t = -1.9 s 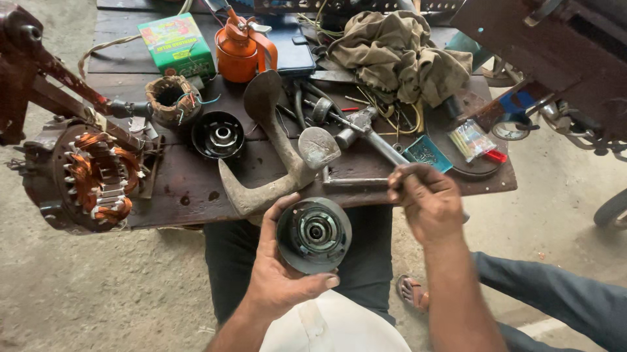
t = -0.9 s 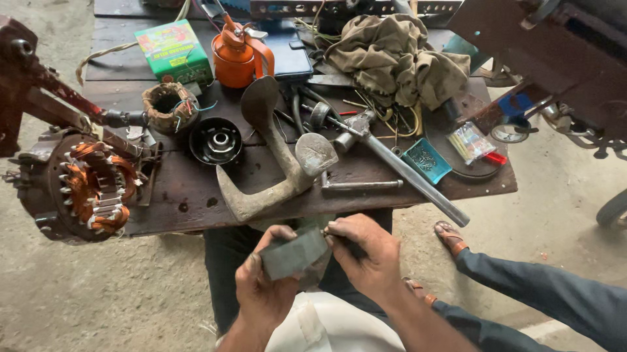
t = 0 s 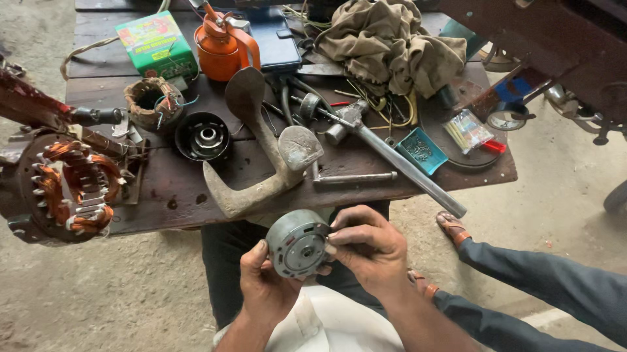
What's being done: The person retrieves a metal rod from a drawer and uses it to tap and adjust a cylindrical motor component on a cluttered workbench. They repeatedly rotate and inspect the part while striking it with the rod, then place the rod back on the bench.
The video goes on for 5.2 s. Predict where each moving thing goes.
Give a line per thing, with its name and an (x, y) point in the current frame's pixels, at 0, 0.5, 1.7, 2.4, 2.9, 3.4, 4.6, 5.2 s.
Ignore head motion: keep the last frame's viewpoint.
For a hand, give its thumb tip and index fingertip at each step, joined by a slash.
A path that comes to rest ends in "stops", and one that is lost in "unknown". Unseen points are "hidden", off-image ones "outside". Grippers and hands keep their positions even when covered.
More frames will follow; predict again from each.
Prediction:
grey cylindrical motor housing: (298, 244) (306, 246) (316, 257) (344, 273) (336, 268) (309, 254) (273, 166) (276, 164)
left hand: (260, 242)/(311, 231) (270, 254)/(312, 240) (299, 286)/(319, 247) (349, 318)/(333, 241) (345, 311)/(345, 248) (321, 287)/(315, 236) (304, 199)/(248, 123) (308, 192)/(249, 125)
right hand: (330, 250)/(335, 241) (327, 253)/(334, 244) (336, 258)/(342, 247) (363, 265)/(359, 256) (376, 259)/(352, 243) (350, 275)/(325, 233) (311, 188)/(311, 164) (356, 195)/(359, 175)

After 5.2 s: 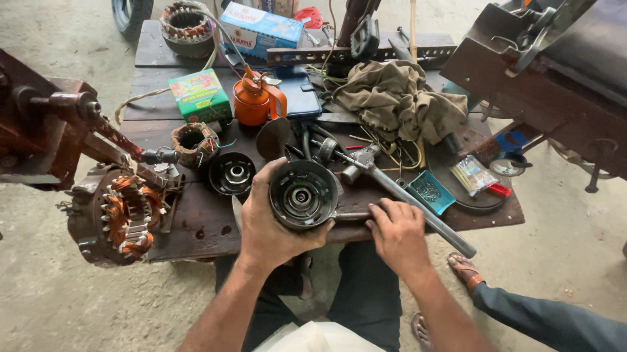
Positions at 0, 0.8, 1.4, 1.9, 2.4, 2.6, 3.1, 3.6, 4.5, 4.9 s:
L-shaped metal rod: (355, 216) (399, 176) (384, 173) (382, 157) (449, 125) (376, 156) (451, 113) (358, 168) (453, 121) (483, 110)
right hand: (369, 225)/(372, 207) (452, 196)/(447, 181) (437, 192)/(423, 171) (437, 179)/(423, 160) (484, 135)/(467, 123) (439, 178)/(422, 159) (459, 144)/(447, 125) (416, 187)/(409, 167) (485, 167)/(470, 150) (494, 163)/(483, 137)

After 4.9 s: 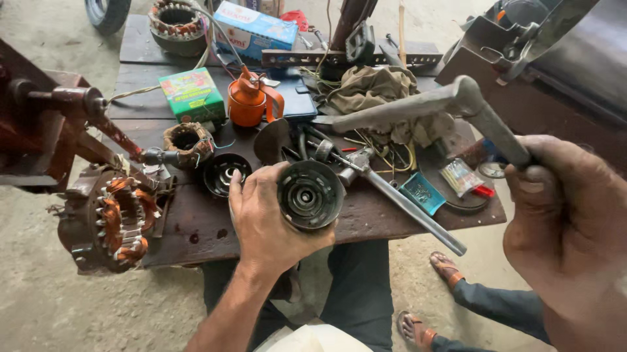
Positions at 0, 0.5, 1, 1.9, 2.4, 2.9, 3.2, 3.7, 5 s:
L-shaped metal rod: (488, 120) (377, 175) (389, 165) (478, 119) (368, 183) (372, 175) (366, 183) (378, 175) (432, 112)
right hand: (495, 170)/(485, 146) (436, 195)/(417, 175) (447, 196)/(437, 175) (511, 166)/(500, 142) (421, 210)/(416, 186) (434, 203)/(424, 182) (417, 207)/(410, 185) (429, 194)/(418, 172) (460, 173)/(445, 147)

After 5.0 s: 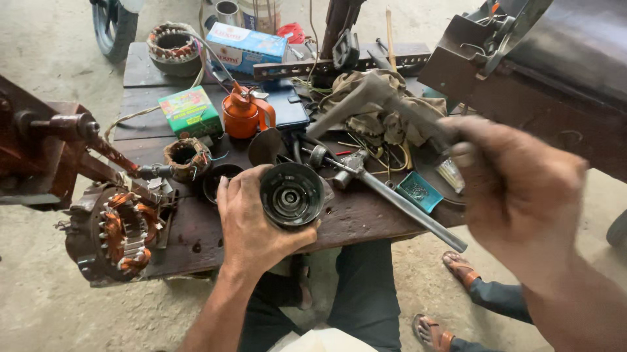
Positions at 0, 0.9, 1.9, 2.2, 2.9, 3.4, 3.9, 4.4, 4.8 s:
grey cylindrical motor housing: (291, 196) (292, 196) (285, 195) (284, 217) (306, 252) (311, 259) (308, 264) (246, 272) (245, 276)
L-shaped metal rod: (404, 108) (341, 172) (380, 153) (395, 190) (358, 225) (352, 220) stops
left hand: (314, 224)/(273, 168) (315, 225)/(274, 168) (309, 223)/(266, 171) (315, 246)/(267, 184) (323, 282)/(292, 219) (313, 291)/(303, 224) (342, 316)/(272, 245) (250, 272)/(235, 230) (231, 283)/(233, 252)
right hand: (436, 164)/(420, 139) (417, 175)/(396, 159) (436, 187)/(431, 169) (432, 214)/(430, 200) (374, 231)/(374, 220) (357, 257)/(342, 229) (314, 294)/(335, 259) (431, 189)/(434, 182) (427, 188)/(414, 180)

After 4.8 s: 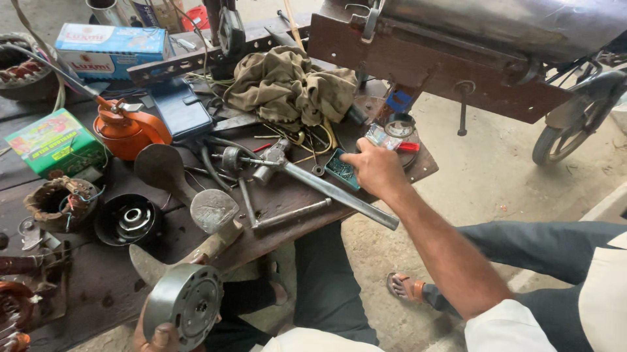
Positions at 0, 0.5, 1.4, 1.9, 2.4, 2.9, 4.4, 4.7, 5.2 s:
grey cylindrical motor housing: (184, 307) (196, 300) (207, 296) (200, 301) (204, 304) (233, 290) (222, 296) (224, 296) (233, 303)
left hand: (165, 321)/(168, 284) (158, 310)/(190, 277) (175, 306)/(203, 265) (156, 316)/(198, 277) (165, 315)/(205, 274) (197, 300)/(233, 272) (228, 318)/(222, 270) (229, 319)/(226, 270) (264, 328)/(231, 284)
right hand: (357, 163)/(343, 159) (349, 173)/(351, 163) (221, 291)/(220, 276) (351, 161)/(356, 160) (350, 167)/(353, 162) (294, 259)/(295, 246) (253, 285)/(274, 280) (255, 287)/(276, 284) (267, 284)/(284, 271)

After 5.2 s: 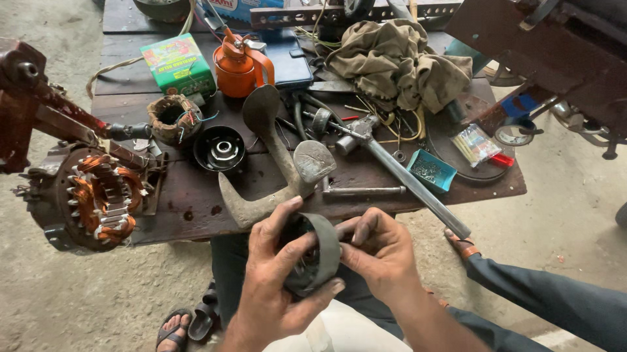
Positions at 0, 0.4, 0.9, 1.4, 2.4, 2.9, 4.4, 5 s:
grey cylindrical motor housing: (311, 254) (321, 253) (326, 255) (326, 254) (291, 200) (294, 175) (295, 168) (297, 166)
L-shaped metal rod: (355, 191) (355, 191) (355, 191) (355, 191) (355, 191) hidden (432, 141) (456, 148)
left hand: (340, 287)/(320, 235) (347, 276)/(318, 228) (347, 277)/(320, 226) (345, 275)/(327, 229) (311, 233)/(300, 188) (311, 209)/(298, 153) (326, 194)/(274, 128) (327, 195)/(274, 129)
right hand: (341, 248)/(361, 241) (350, 242)/(360, 226) (353, 240)/(358, 225) (356, 240)/(360, 224) (336, 218)/(331, 178) (331, 173)/(321, 147) (478, 171)/(473, 157) (486, 168)/(469, 146)

